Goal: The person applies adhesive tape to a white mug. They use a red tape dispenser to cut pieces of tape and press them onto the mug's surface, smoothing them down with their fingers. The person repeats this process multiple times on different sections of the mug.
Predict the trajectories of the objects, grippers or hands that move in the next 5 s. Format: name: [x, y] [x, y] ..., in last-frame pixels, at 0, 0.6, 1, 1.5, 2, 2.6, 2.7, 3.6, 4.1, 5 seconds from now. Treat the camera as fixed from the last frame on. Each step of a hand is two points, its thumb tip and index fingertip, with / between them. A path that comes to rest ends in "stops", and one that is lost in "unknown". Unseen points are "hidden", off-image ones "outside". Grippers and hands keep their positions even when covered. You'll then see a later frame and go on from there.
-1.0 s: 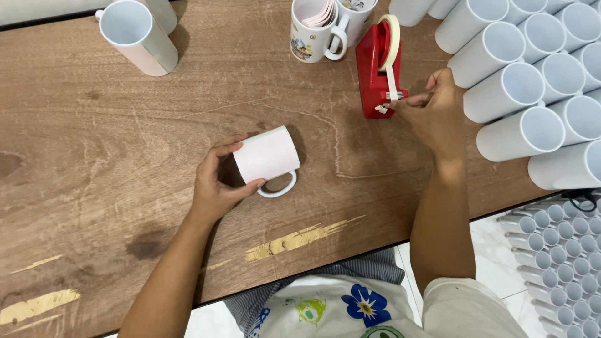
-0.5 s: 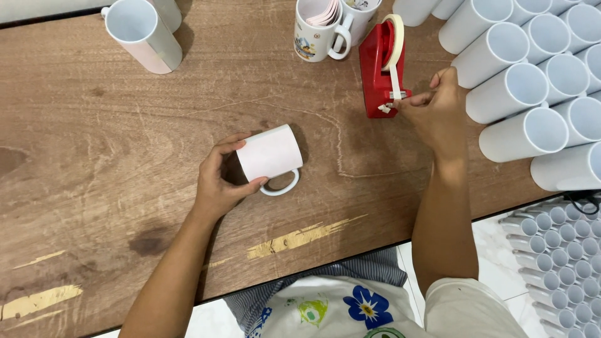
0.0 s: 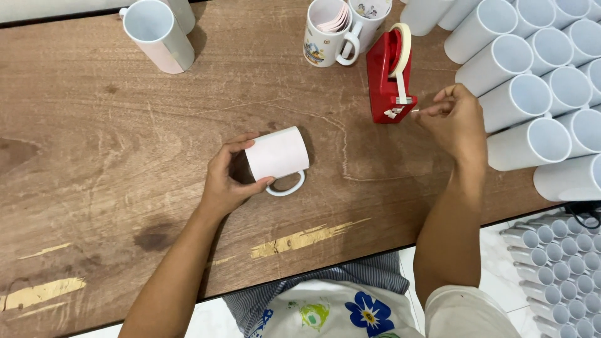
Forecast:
small piece of adhesive tape: [415, 111] [319, 128] [272, 132] [274, 136] hidden hidden hidden hidden hidden hidden
right hand: [418, 122]/[434, 103] [317, 128]/[322, 123] [269, 130]/[273, 128] [269, 138]/[272, 134] [269, 143]/[272, 136] [271, 143]/[272, 122] [272, 142]/[274, 121] [274, 135]/[275, 118] [265, 123]/[265, 120] [273, 141]/[264, 141]

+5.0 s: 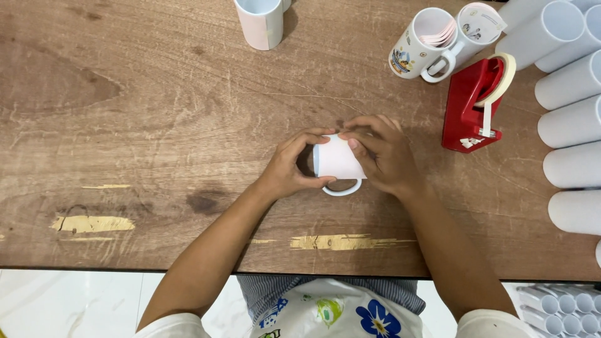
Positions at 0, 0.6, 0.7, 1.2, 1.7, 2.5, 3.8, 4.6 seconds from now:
left hand: [336, 180]/[327, 144] [337, 180]/[328, 142] [336, 179]/[327, 141] [337, 180]/[328, 143] [336, 180]/[328, 143] [336, 179]/[327, 143] [336, 168]/[326, 129] [343, 168]/[323, 116]
right hand: [352, 141]/[341, 138] [357, 152]/[348, 149] [358, 149]/[348, 137] [360, 143]/[350, 143] [363, 143]/[350, 143] [365, 145]/[349, 143] [358, 164]/[365, 139] [357, 164]/[365, 139]

